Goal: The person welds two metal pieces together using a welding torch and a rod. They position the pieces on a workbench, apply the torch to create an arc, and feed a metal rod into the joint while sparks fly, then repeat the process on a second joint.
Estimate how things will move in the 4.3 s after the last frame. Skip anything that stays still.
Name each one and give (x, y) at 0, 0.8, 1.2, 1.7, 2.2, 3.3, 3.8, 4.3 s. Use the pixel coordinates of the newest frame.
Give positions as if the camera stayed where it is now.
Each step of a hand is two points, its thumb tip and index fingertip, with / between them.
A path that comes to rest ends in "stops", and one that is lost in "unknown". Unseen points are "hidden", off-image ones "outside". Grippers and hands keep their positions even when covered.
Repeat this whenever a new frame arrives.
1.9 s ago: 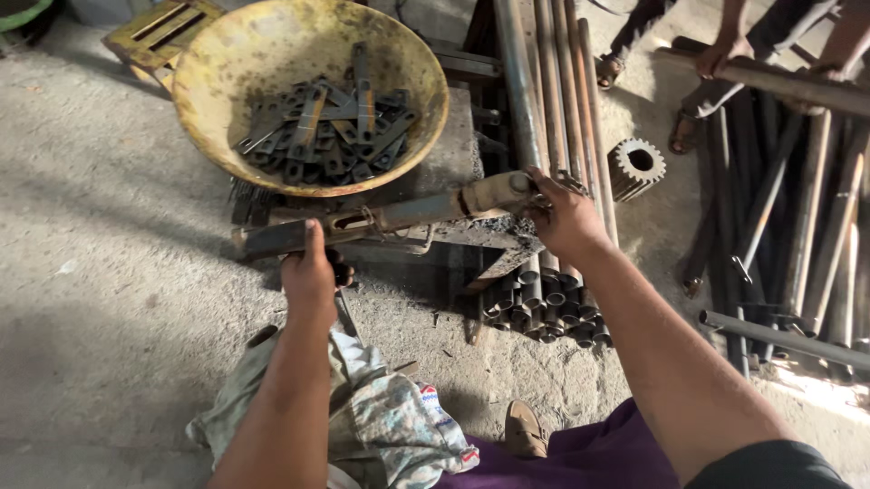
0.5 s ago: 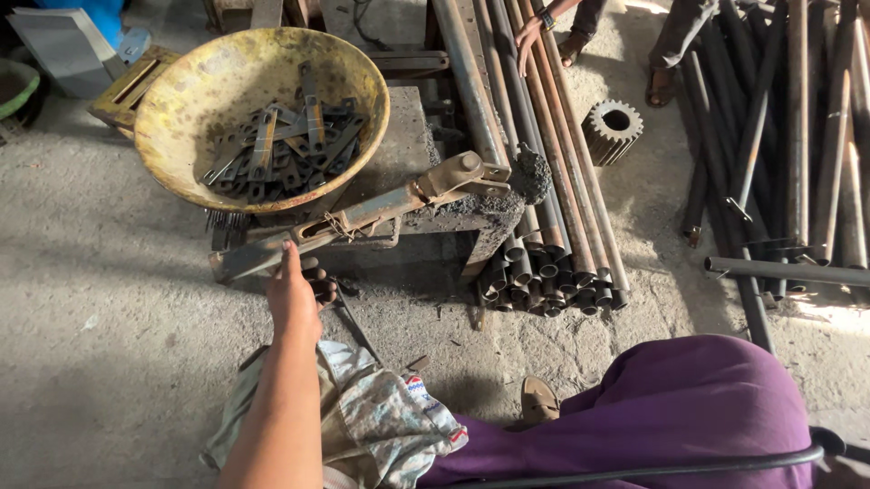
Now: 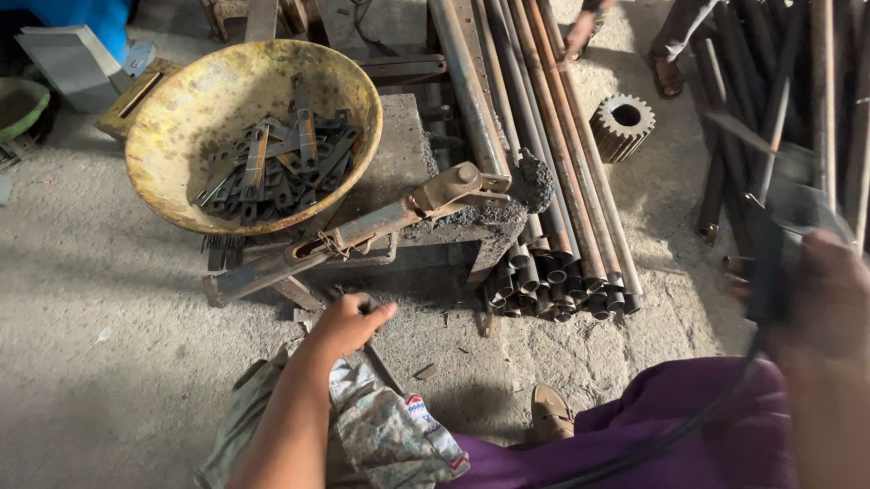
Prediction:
black welding electrode holder with cable: (778, 244) (484, 281) (480, 277) (478, 276) (466, 270) (475, 270) stops
left hand: (397, 308)/(370, 305) (407, 324)/(383, 325) (415, 329)/(390, 346) (413, 329)/(385, 356) (381, 313)/(370, 344) (393, 315)/(372, 350) (393, 315)/(374, 348) (390, 308)/(373, 348)
right hand: (770, 230)/(794, 171) (476, 343)/(482, 275) (471, 334)/(476, 267) (470, 332)/(471, 268) (466, 324)/(464, 261) (471, 324)/(473, 259) (471, 322)/(474, 258) (460, 323)/(474, 248)

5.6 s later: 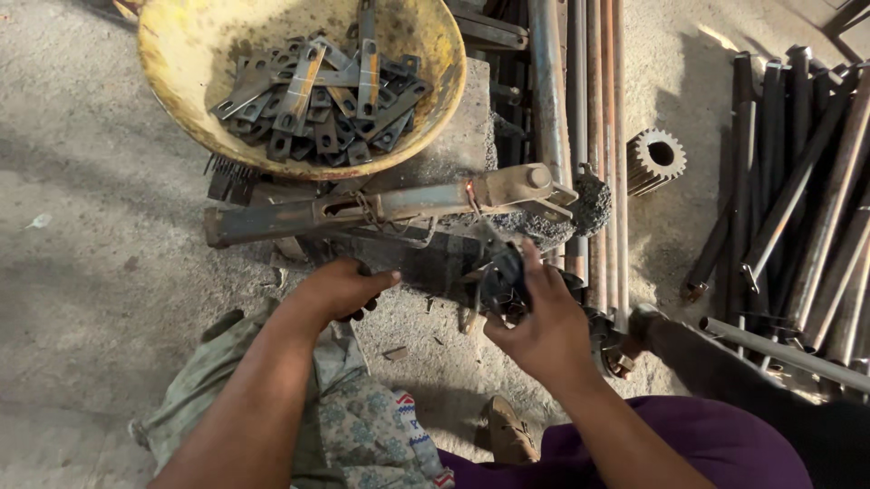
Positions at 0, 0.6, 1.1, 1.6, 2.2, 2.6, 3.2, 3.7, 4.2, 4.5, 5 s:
left hand: (397, 278)/(372, 296) (400, 271)/(370, 299) (402, 271)/(371, 297) (403, 269)/(370, 295) (402, 269)/(367, 283) (402, 269)/(372, 273) (400, 274)/(366, 290) (395, 271)/(360, 300) (400, 287)/(364, 314) (390, 270)/(377, 274) (395, 290)/(365, 309)
right hand: (490, 323)/(520, 242) (499, 309)/(527, 242) (488, 307)/(529, 226) (500, 304)/(520, 237) (498, 314)/(530, 238) (498, 314)/(531, 239) (495, 317)/(529, 241) (499, 312)/(540, 240) (494, 327)/(529, 244) (500, 316)/(520, 244) (491, 315)/(522, 243)

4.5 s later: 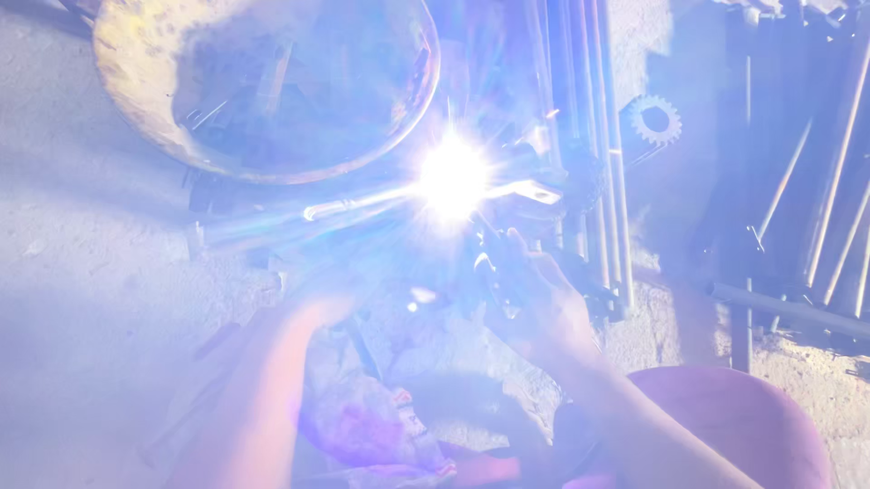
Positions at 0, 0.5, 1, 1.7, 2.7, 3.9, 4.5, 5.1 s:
left hand: (385, 269)/(374, 274) (392, 289)/(366, 310) (391, 289)/(358, 320) (389, 292)/(358, 310) (388, 294)/(353, 319) (387, 290)/(353, 319) (385, 295)/(352, 320) (389, 297)/(348, 324)

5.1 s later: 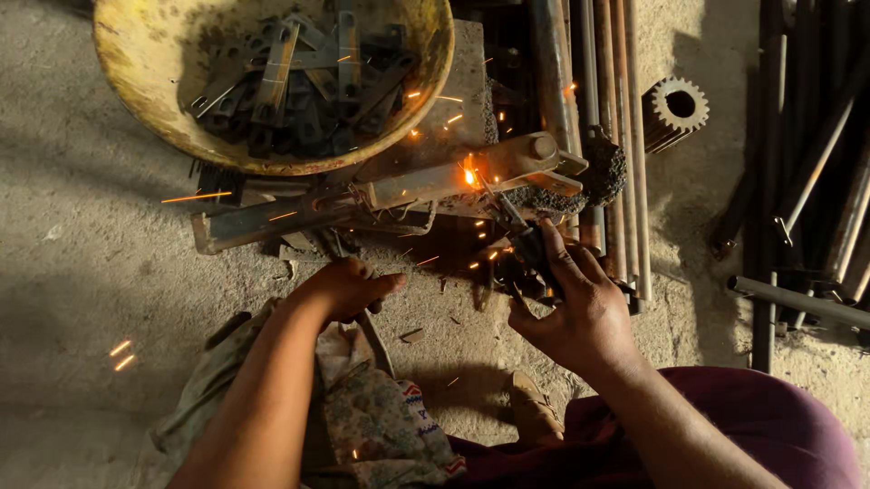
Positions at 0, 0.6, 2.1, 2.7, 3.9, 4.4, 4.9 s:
left hand: (406, 281)/(363, 307) (403, 282)/(366, 304) (395, 349)/(379, 311) (424, 381)/(412, 345) (424, 378)/(409, 353) stops
right hand: (516, 303)/(546, 215) (510, 313)/(538, 220) (515, 305)/(544, 223) (514, 313)/(541, 226) (508, 296)/(542, 213) (513, 310)/(538, 223) (510, 306)/(526, 218)

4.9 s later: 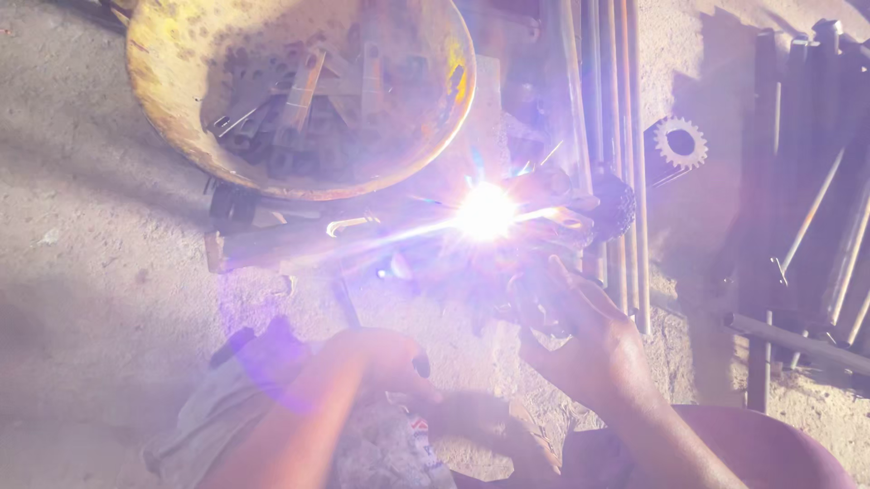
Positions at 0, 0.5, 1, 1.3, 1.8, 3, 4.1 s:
black welding electrode holder with cable: (541, 276) (542, 278) (684, 251) (645, 265) (647, 281) (623, 284) (634, 293)
left hand: (437, 408)/(421, 383) (433, 403)/(415, 381) (429, 370)/(413, 341) (426, 356)/(408, 322) (433, 342)/(420, 314) (207, 407)/(216, 379) (281, 225)/(304, 210)
right hand: (525, 335)/(540, 249) (523, 335)/(546, 254) (737, 262)/(683, 236) (661, 270)/(643, 233) (653, 280)/(659, 245) (623, 286)/(636, 257) (630, 297)/(645, 267)

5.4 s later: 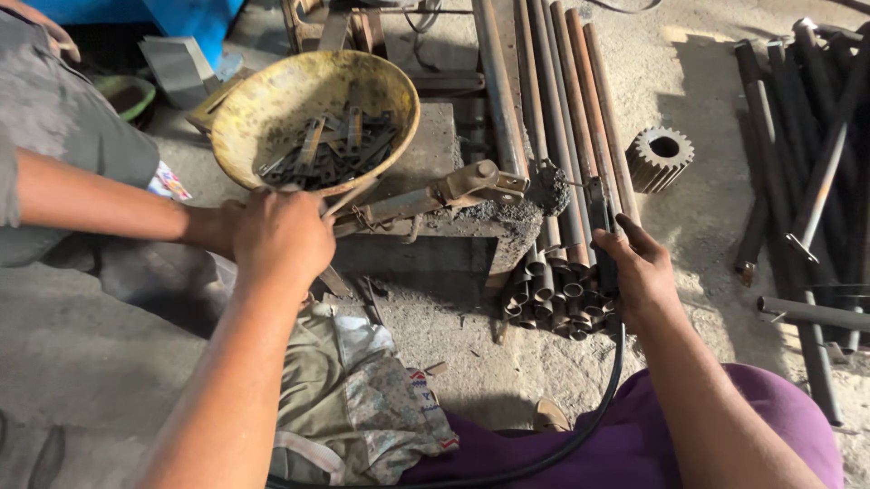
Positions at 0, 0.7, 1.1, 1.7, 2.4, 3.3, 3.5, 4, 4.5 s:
black welding electrode holder with cable: (602, 234) (582, 200) (553, 191) (537, 193) (533, 200) (520, 202) (515, 202) stops
short thin metal rod: (348, 198) (465, 214) (469, 216) (471, 215) (475, 216) stops
left hand: (329, 221)/(319, 218) (481, 236)/(485, 240) (481, 235)/(480, 238) (488, 235)/(493, 241) (490, 236)/(497, 244) stops
right hand: (601, 236)/(613, 216) (582, 218)/(604, 185) (550, 224)/(590, 172) (530, 229)/(571, 173) (525, 248)/(563, 177) (515, 252)/(548, 178) (511, 258)/(542, 178) stops

